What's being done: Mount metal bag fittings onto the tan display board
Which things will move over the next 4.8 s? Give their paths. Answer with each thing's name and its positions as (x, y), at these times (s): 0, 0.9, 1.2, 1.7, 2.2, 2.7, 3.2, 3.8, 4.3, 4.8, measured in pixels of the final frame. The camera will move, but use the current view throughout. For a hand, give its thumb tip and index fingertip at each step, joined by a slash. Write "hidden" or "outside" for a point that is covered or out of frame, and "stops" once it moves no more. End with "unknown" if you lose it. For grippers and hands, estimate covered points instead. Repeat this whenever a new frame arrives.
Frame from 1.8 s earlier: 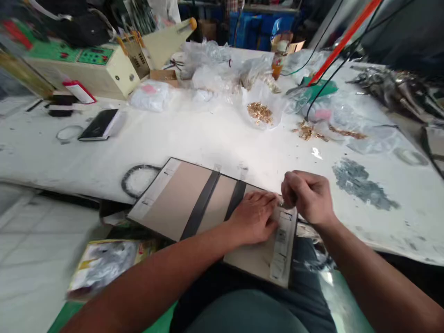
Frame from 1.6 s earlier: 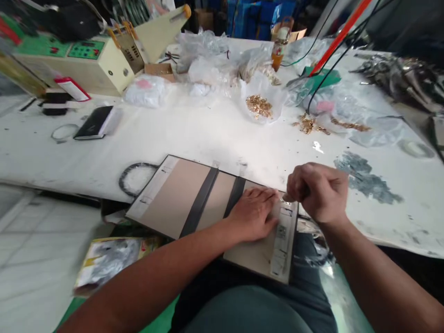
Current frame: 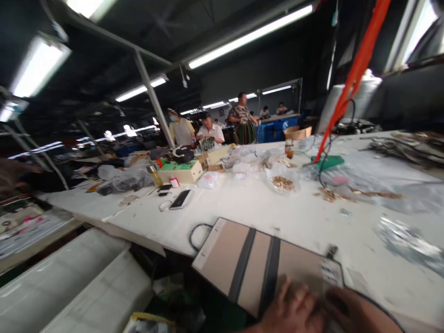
tan and black handbag panel with handles: (255, 273) (259, 259) (259, 258) (259, 259) (259, 260) (259, 259) (259, 259) (260, 262) (258, 263) (235, 231)
flat metal hand tool: hidden (348, 274) (342, 278) (342, 280) (347, 285) (352, 268) (321, 266) (313, 270) (339, 277) (314, 255)
left hand: outside/(326, 309) outside/(332, 296) outside/(331, 296) outside/(331, 291) outside/(331, 290) outside/(332, 292) outside/(330, 292) outside/(328, 292) outside/(330, 301) (213, 226)/(214, 213)
right hand: (325, 301)/(322, 295) (330, 274)/(332, 279) (329, 280)/(330, 284) (331, 282)/(330, 283) (335, 283)/(334, 285) (369, 241)/(376, 262) (323, 242)/(332, 266) (304, 240)/(318, 266) (347, 256)/(360, 288) unknown

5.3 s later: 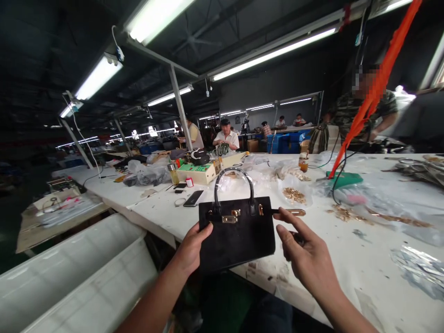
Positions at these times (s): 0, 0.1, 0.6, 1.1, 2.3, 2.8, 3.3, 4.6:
tan and black handbag panel with handles: (237, 235) (240, 238) (241, 256) (250, 253) (273, 230) outside outside outside
flat metal hand tool: (295, 237) (295, 238) (258, 244) (233, 268) hidden (312, 252) hidden (318, 279)
left hand: (213, 226)/(217, 218) (215, 229)/(219, 221) (223, 245)/(228, 240) (225, 249)/(228, 246) (277, 257)/(256, 196) (296, 307)/(301, 306) (301, 289)/(303, 297) (303, 290)/(303, 298)
right hand: (280, 228)/(281, 210) (278, 228)/(278, 211) (250, 246)/(246, 228) (229, 282)/(224, 243) (227, 220)/(232, 201) (311, 263)/(305, 263) unknown

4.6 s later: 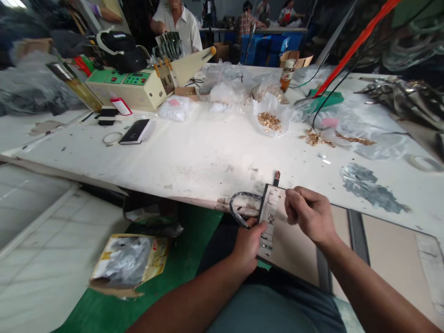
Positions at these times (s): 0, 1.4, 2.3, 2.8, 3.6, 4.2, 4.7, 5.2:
tan and black handbag panel with handles: (341, 248) (331, 241) (332, 250) (333, 252) (330, 258) (285, 231) (279, 225) (333, 259)
flat metal hand tool: (291, 218) (317, 228) hidden hidden hidden hidden hidden hidden
left hand: (268, 223)/(266, 225) (261, 211)/(271, 195) (263, 212)/(270, 193) (271, 219)/(271, 194) (271, 221)/(269, 195) (276, 228)/(268, 200) (276, 205)/(272, 197) (268, 195)/(263, 185)
right hand: (285, 193)/(292, 213) (281, 203)/(278, 205) (354, 189)/(353, 192) unknown

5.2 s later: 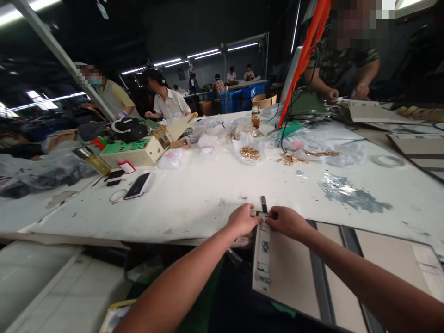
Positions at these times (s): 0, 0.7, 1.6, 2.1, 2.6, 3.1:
tan and black handbag panel with handles: (336, 276) (331, 273) (316, 265) (315, 268) (325, 259) (352, 281)
flat metal hand tool: hidden (287, 210) (257, 206) (259, 205) (261, 209) (293, 197)
left hand: (260, 220)/(255, 210) (265, 221)/(259, 219) (263, 220)/(259, 218) (263, 219)/(259, 218) (262, 216)/(258, 218) (282, 217)/(276, 219)
right hand: (269, 219)/(272, 221) (281, 187)/(288, 201) (256, 188)/(264, 204) (259, 189)/(269, 204) (265, 194)/(273, 210) (295, 224)/(292, 210)

